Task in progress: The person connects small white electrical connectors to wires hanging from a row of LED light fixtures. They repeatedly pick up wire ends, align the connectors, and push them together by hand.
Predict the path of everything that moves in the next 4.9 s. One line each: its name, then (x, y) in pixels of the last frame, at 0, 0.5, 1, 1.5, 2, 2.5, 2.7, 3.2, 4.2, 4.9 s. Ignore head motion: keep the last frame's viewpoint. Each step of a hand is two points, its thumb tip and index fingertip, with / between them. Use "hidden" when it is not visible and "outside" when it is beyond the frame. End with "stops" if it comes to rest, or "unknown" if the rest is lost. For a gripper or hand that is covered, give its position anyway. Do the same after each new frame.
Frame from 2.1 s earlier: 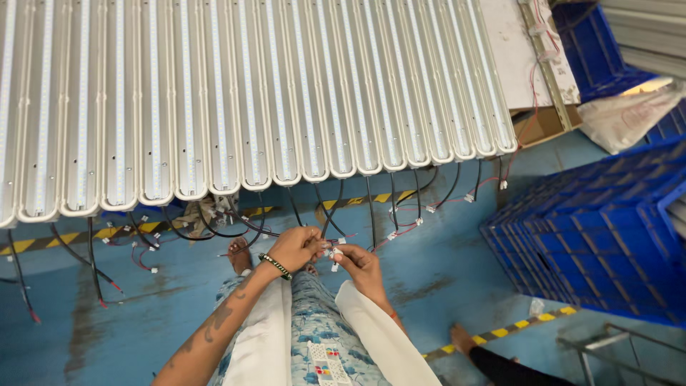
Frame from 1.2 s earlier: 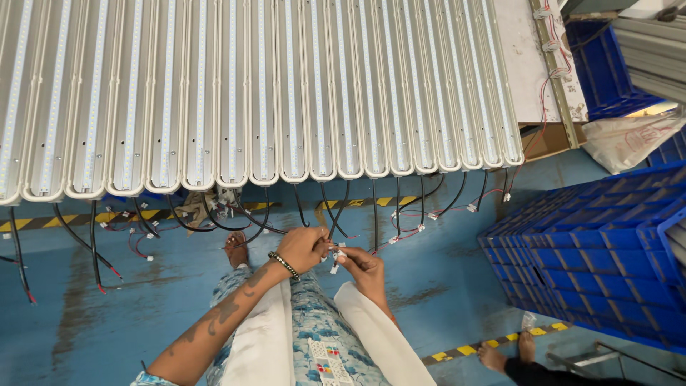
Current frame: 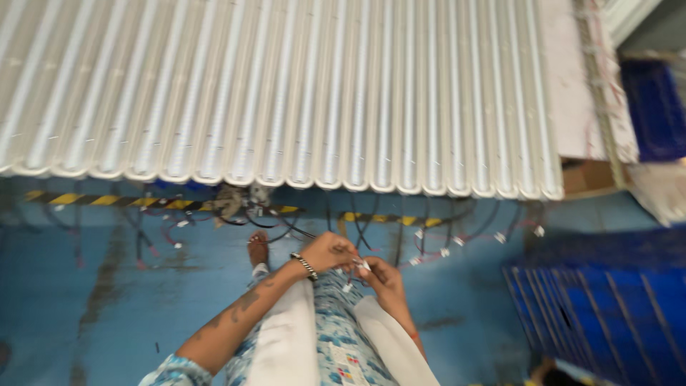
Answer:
white push connector: (347, 287) (348, 287) (342, 282) (345, 279) hidden hidden hidden hidden (367, 284) (344, 298)
black fixture cable: (367, 220) (357, 224) (369, 216) (353, 217) hidden hidden hidden hidden hidden (375, 268)
left hand: (355, 258)/(357, 259) (355, 249)/(352, 248) (354, 246)/(351, 247) (355, 250)/(351, 247) (420, 340)/(418, 335) (376, 292)/(373, 289) (394, 308)/(392, 303) (392, 111)/(381, 109) outside (347, 265)/(348, 267)
right hand: (361, 271)/(358, 264) (362, 268)/(360, 258) (360, 264)/(356, 253) (358, 264)/(356, 254) (411, 310)/(411, 304) (407, 307)/(408, 303) (403, 304)/(404, 300) (399, 295)/(401, 292) (365, 258)/(366, 250) (356, 279)/(354, 271)

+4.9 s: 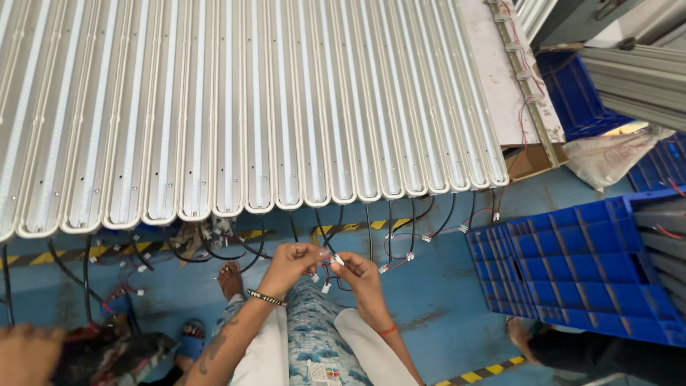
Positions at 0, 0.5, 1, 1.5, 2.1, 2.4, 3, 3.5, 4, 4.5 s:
white push connector: (337, 259) (334, 265) (335, 263) (338, 264) (335, 260) (353, 258) (371, 270) stops
white push connector: (326, 287) (326, 285) (322, 281) (321, 285) (323, 281) (322, 284) (331, 271) (340, 270) (350, 269) (347, 295)
black fixture cable: (338, 225) (329, 220) (331, 221) (332, 222) (326, 222) (378, 236) stops
left hand: (324, 257)/(325, 260) (324, 256)/(324, 257) (326, 251)/(327, 253) (329, 255)/(331, 258) (324, 252)/(327, 260) (314, 266)/(322, 249) (277, 274)/(277, 273) (304, 300)/(309, 298) (346, 259)/(348, 262) (336, 275)/(341, 273)
right hand: (334, 267)/(331, 261) (330, 271)/(329, 264) (331, 269)/(329, 261) (332, 267)/(330, 260) (342, 265)/(334, 258) (358, 261)/(351, 255) (392, 262)/(388, 254) (319, 284)/(312, 281) (375, 286)/(380, 276) (342, 297)/(349, 292)

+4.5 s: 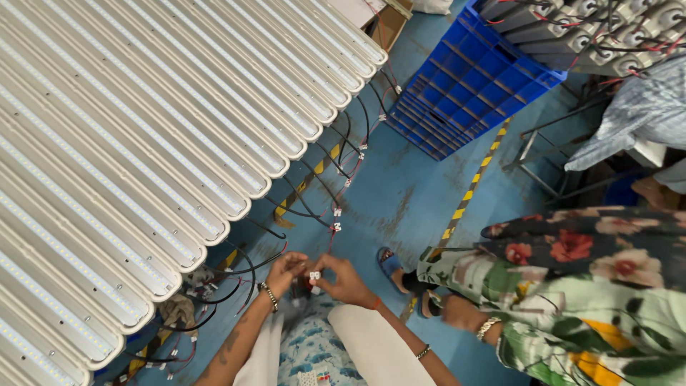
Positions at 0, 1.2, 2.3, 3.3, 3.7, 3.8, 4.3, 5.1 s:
white push connector: (315, 277) (306, 268) (318, 260) (315, 264) (315, 262) (316, 261) (322, 262) (312, 261)
black fixture cable: (289, 210) (266, 231) (267, 242) (267, 241) (268, 241) (270, 241) (269, 238) (276, 230)
left hand: (304, 264)/(307, 259) (284, 257)/(284, 260) (304, 265)/(290, 254) (303, 268)/(292, 253) (303, 271)/(294, 253) (304, 273)/(295, 254) (304, 269)/(295, 252) (297, 267)/(294, 246)
right hand: (312, 282)/(315, 273) (306, 274)/(304, 273) (322, 264)/(317, 263) (311, 273)/(307, 272) (312, 270)/(312, 274) (312, 269)/(312, 272) (324, 267)/(315, 261) (314, 264)/(310, 261)

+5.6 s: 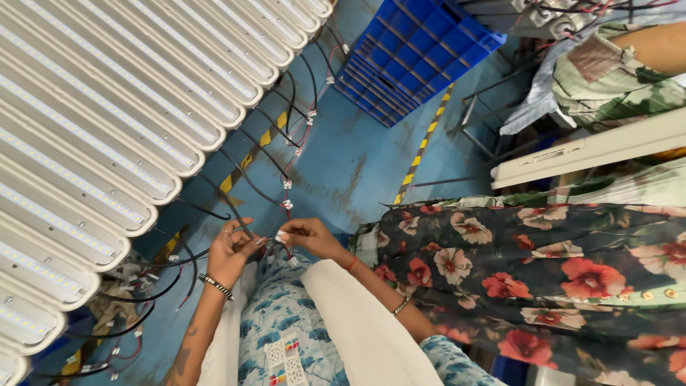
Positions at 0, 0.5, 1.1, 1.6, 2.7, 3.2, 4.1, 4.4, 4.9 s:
white push connector: (281, 236) (292, 240) (284, 245) (283, 249) (280, 249) (286, 248) (292, 246) (281, 247) (271, 247)
white push connector: (293, 261) (296, 269) (288, 273) (289, 272) (285, 268) hidden hidden (281, 280) (276, 265)
black fixture cable: (227, 202) (242, 210) (237, 209) (241, 213) (240, 213) (241, 225) (244, 224) (240, 225) (224, 216)
left hand: (260, 241)/(252, 222) (274, 246)/(266, 226) (268, 247)/(261, 228) (271, 252)/(263, 232) (269, 253)/(262, 232) (262, 252)/(251, 235) (279, 250)/(278, 257) (269, 249)/(271, 252) (261, 241)/(263, 251)
right hand: (284, 237)/(278, 235) (297, 237)/(289, 239) (289, 244)/(284, 243) (285, 254)/(280, 249) (276, 257)/(274, 250) (290, 252)/(287, 248) (297, 249)/(293, 244) (285, 249)/(280, 248) (275, 251)/(272, 241)

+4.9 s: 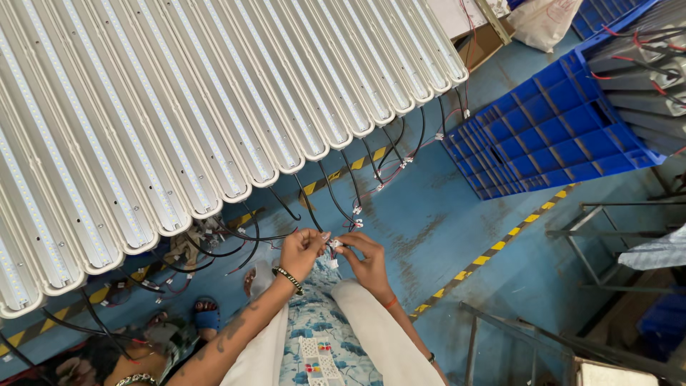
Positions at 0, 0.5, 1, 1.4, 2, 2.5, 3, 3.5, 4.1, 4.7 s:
white push connector: (336, 244) (331, 244) (333, 244) (331, 243) (337, 245) (343, 245) (343, 242) (354, 227) (379, 229) (379, 229)
white push connector: (333, 263) (331, 262) (326, 265) (330, 262) (333, 267) (338, 273) (343, 267) (340, 260) (348, 267) (330, 261)
black fixture cable: (307, 200) (308, 202) (310, 204) (307, 207) (309, 206) (313, 207) (313, 208) (374, 191) stops
left hand: (327, 235)/(324, 245) (325, 230)/(325, 235) (332, 233)/(332, 237) (331, 236)/(329, 239) (335, 231)/(333, 237) (339, 232)/(336, 240) (341, 233)/(338, 237) (327, 258)/(338, 235) (341, 271)/(341, 266) (321, 256)/(328, 257)
right hand: (338, 250)/(338, 240) (335, 248)/(336, 239) (334, 246)/(336, 237) (334, 246)/(336, 238) (341, 248)/(338, 240) (346, 246)/(342, 242) (346, 242)/(344, 236) (360, 225)/(356, 221) (357, 268)/(352, 263) (341, 275)/(339, 259)

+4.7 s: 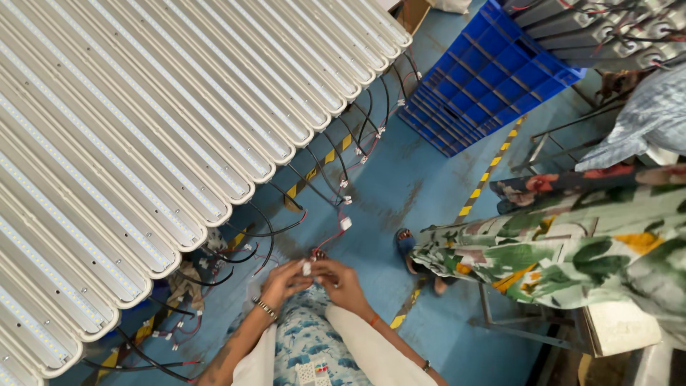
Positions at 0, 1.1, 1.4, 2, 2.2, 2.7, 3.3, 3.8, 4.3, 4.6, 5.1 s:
white push connector: (307, 268) hidden hidden (300, 244) (303, 246) (300, 251) (304, 258) (303, 258) (306, 247) (313, 251) (307, 262)
black fixture cable: (284, 195) (284, 195) (284, 195) (284, 195) (284, 195) (238, 205) (200, 189) (204, 198) (225, 205) (224, 201) (197, 199)
left hand: (297, 266)/(305, 266) (278, 283)/(289, 279) (281, 265)/(283, 248) (263, 236)/(259, 227) (266, 234)/(261, 229) (275, 255)/(277, 249) (286, 259)/(288, 253) (293, 260)/(294, 253) (299, 262)/(299, 267) (295, 260)/(300, 266) (292, 258)/(295, 263)
right hand: (319, 279)/(313, 264) (343, 202)/(354, 195) (302, 237)/(300, 230) (302, 245)/(299, 244) (305, 246)/(301, 246) (303, 250)/(298, 250) (307, 260)/(302, 260) (304, 257)/(299, 260) (311, 247)/(306, 247) (316, 249)/(310, 249) (311, 263)/(304, 258)

